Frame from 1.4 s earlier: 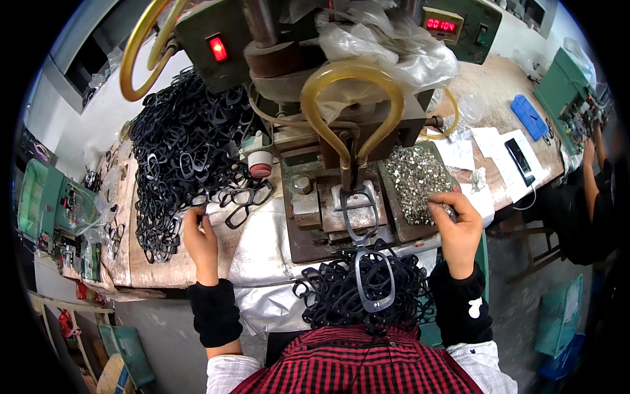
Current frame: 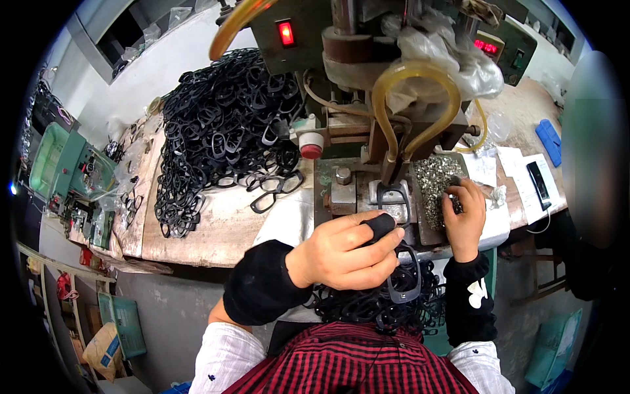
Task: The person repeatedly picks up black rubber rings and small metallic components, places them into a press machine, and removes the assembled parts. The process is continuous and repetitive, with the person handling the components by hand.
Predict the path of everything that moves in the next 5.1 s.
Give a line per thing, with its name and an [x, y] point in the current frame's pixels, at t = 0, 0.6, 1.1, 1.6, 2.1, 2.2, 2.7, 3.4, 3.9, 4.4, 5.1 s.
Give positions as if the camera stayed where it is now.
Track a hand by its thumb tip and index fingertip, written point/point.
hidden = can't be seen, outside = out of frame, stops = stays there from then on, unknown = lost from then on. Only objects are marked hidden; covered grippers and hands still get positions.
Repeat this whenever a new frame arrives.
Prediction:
black eyeglass frame: hidden [254, 183] [262, 185] [267, 137] [389, 244] [394, 243] [392, 245] [392, 245] [389, 242] hidden hidden
black eyeglass frame: [278, 192] [278, 192] [278, 192] [278, 192] [278, 192] [278, 192] [278, 192] [278, 192] [239, 195] [391, 242] [394, 244]
left hand: [389, 257]/[387, 254] [252, 173]/[242, 181] [249, 174]/[248, 173] [263, 158]/[249, 133] [381, 251]/[381, 252] [383, 253]/[382, 251] [251, 186]/[248, 180] [261, 196]/[262, 186] [242, 205]/[240, 193] [382, 230]/[397, 243] [255, 136]/[255, 131]
right hand: [449, 197]/[452, 191] [446, 192]/[447, 184] [424, 192]/[429, 175] [394, 190]/[410, 150] [444, 202]/[448, 195] [448, 199]/[452, 195] [453, 189]/[454, 184] [438, 200]/[437, 192] [397, 193]/[412, 156] [443, 199]/[448, 190] [452, 194]/[453, 186]

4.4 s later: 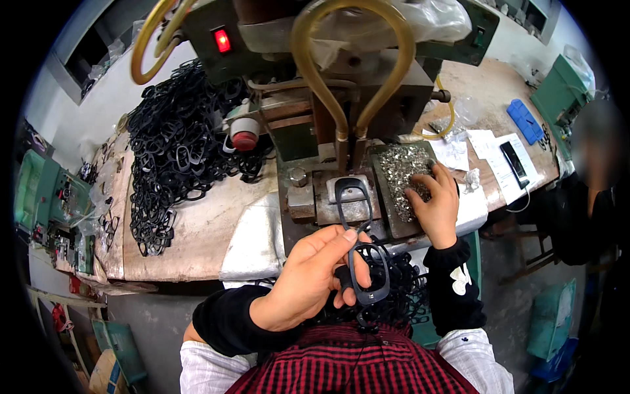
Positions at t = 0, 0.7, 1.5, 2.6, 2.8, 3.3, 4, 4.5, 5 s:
black eyeglass frame: hidden hidden [231, 197] [364, 240] [362, 242] [362, 242] [360, 241] hidden hidden
black eyeglass frame: hidden hidden hidden [241, 172] [241, 172] [239, 176] [211, 196] [363, 243] [363, 241]
left hand: [349, 229]/[367, 241] [219, 143]/[219, 138] [230, 202]/[228, 202] [348, 258]/[351, 253] [235, 236]/[229, 227] [232, 181]/[236, 165] [189, 196]/[190, 184] [354, 260]/[350, 256] [360, 256]/[357, 253]
right hand: [416, 191]/[421, 182] [425, 185]/[425, 177] [366, 179]/[379, 147] [426, 188]/[427, 181] [444, 186]/[441, 179] [437, 197]/[436, 189] [359, 179]/[373, 144] [414, 190]/[416, 176] [406, 186]/[406, 175]

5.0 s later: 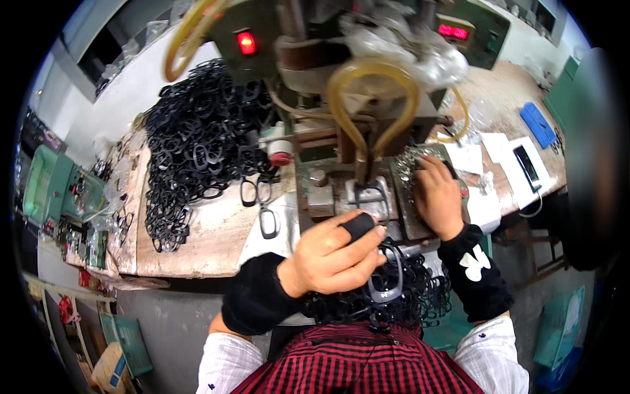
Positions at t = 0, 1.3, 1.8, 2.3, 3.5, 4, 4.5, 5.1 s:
black eyeglass frame: [255, 191] [232, 182] [381, 245] [378, 242] [380, 241] hidden hidden hidden
black eyeglass frame: [267, 208] [267, 208] [267, 208] [267, 208] [237, 178] [373, 244] [381, 240] [384, 239]
left hand: [376, 256]/[374, 252] [222, 186]/[217, 176] [367, 253]/[371, 254] [350, 258]/[353, 256] [230, 186]/[227, 180] [347, 250]/[357, 247] [371, 252]/[374, 248] [233, 156]/[240, 143]
right hand: [421, 188]/[421, 177] [377, 182]/[388, 152] [428, 195]/[431, 181] [452, 184]/[451, 181] [379, 181]/[391, 152] [418, 195]/[420, 176] [419, 194]/[420, 185] [433, 188]/[432, 181]

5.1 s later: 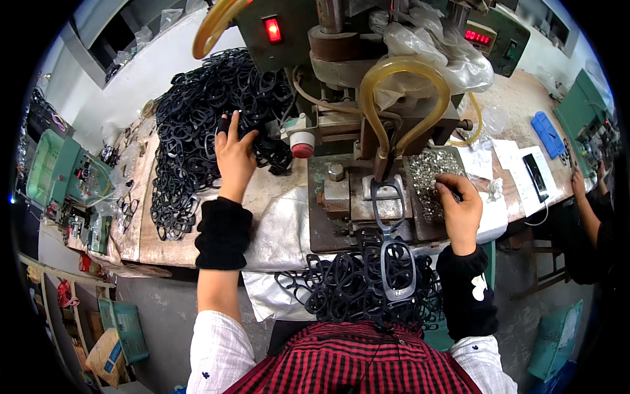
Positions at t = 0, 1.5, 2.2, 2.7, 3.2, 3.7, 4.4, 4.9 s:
black eyeglass frame: hidden hidden hidden hidden hidden [355, 260] [389, 241] [389, 241]
black eyeglass frame: hidden hidden hidden hidden hidden [266, 189] [266, 189] [241, 192]
left hand: [245, 148]/[252, 135] [387, 210]/[409, 245] [288, 164]/[286, 159] [275, 190]/[276, 178] [235, 136]/[225, 138] [335, 239]/[334, 235] [308, 253]/[318, 249] [236, 206]/[236, 194]
right hand: [444, 189]/[443, 183] [444, 193]/[449, 187] [454, 188]/[453, 181] [454, 209]/[455, 200] [389, 178]/[404, 141] [446, 199]/[450, 191] [447, 191]/[451, 188] [456, 198]/[457, 193]

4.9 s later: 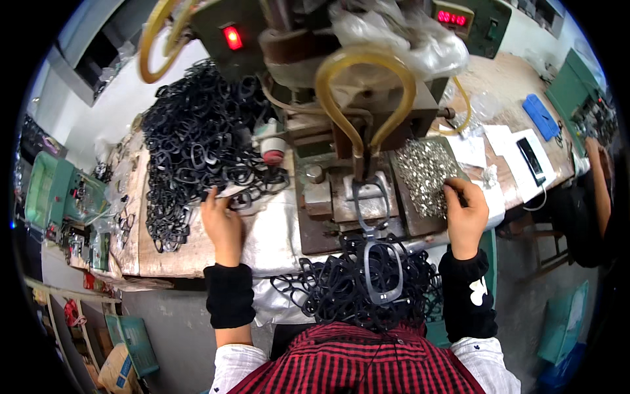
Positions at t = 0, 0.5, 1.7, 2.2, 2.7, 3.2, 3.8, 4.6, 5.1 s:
black eyeglass frame: [232, 197] [238, 191] [379, 238] [375, 237] [379, 240] [379, 240] hidden hidden hidden
black eyeglass frame: hidden hidden [253, 197] [253, 197] [253, 197] [251, 194] [220, 167] [383, 239] [380, 240]
left hand: [229, 211]/[228, 199] [235, 179]/[244, 180] [368, 214]/[402, 236] [366, 218]/[393, 234] [233, 168]/[232, 165] [242, 203]/[242, 200] [235, 176]/[269, 151] [372, 222]/[397, 243] [260, 192]/[264, 181]
right hand: [450, 190]/[451, 184] [397, 173]/[395, 165] [439, 191]/[443, 183] [416, 176]/[417, 163] [443, 174]/[444, 169] [415, 186]/[419, 177] [385, 196]/[396, 150] [440, 178]/[444, 178] [430, 174]/[433, 170]

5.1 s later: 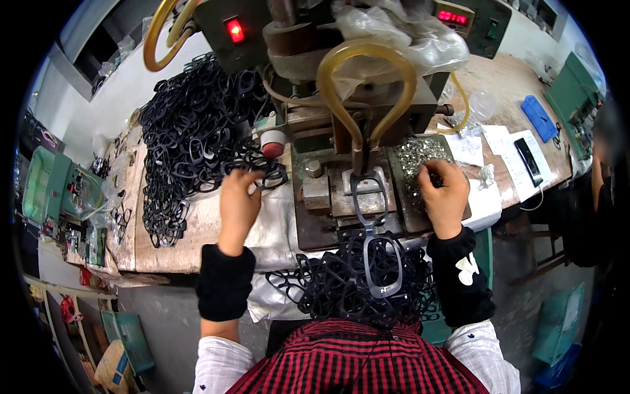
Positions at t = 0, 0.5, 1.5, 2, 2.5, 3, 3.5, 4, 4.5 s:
black eyeglass frame: [262, 181] [247, 185] [382, 229] [371, 236] [375, 237] [375, 237] [375, 237] hidden hidden
black eyeglass frame: hidden hidden hidden hidden [258, 168] [243, 166] [238, 152] [370, 236] [384, 237]
left hand: [257, 189]/[261, 178] [249, 185]/[247, 181] [367, 240]/[369, 244] [359, 257]/[366, 251] [251, 177]/[260, 173] [240, 171]/[237, 166] [231, 159]/[224, 140] [367, 242]/[370, 242] [218, 231]/[212, 224]
right hand: [425, 171]/[428, 167] [433, 173]/[433, 167] [432, 187]/[435, 175] [421, 176]/[424, 170] [436, 173]/[435, 167] [383, 169]/[389, 145] [380, 187]/[396, 129] [427, 184]/[430, 180] [435, 180]/[436, 175]

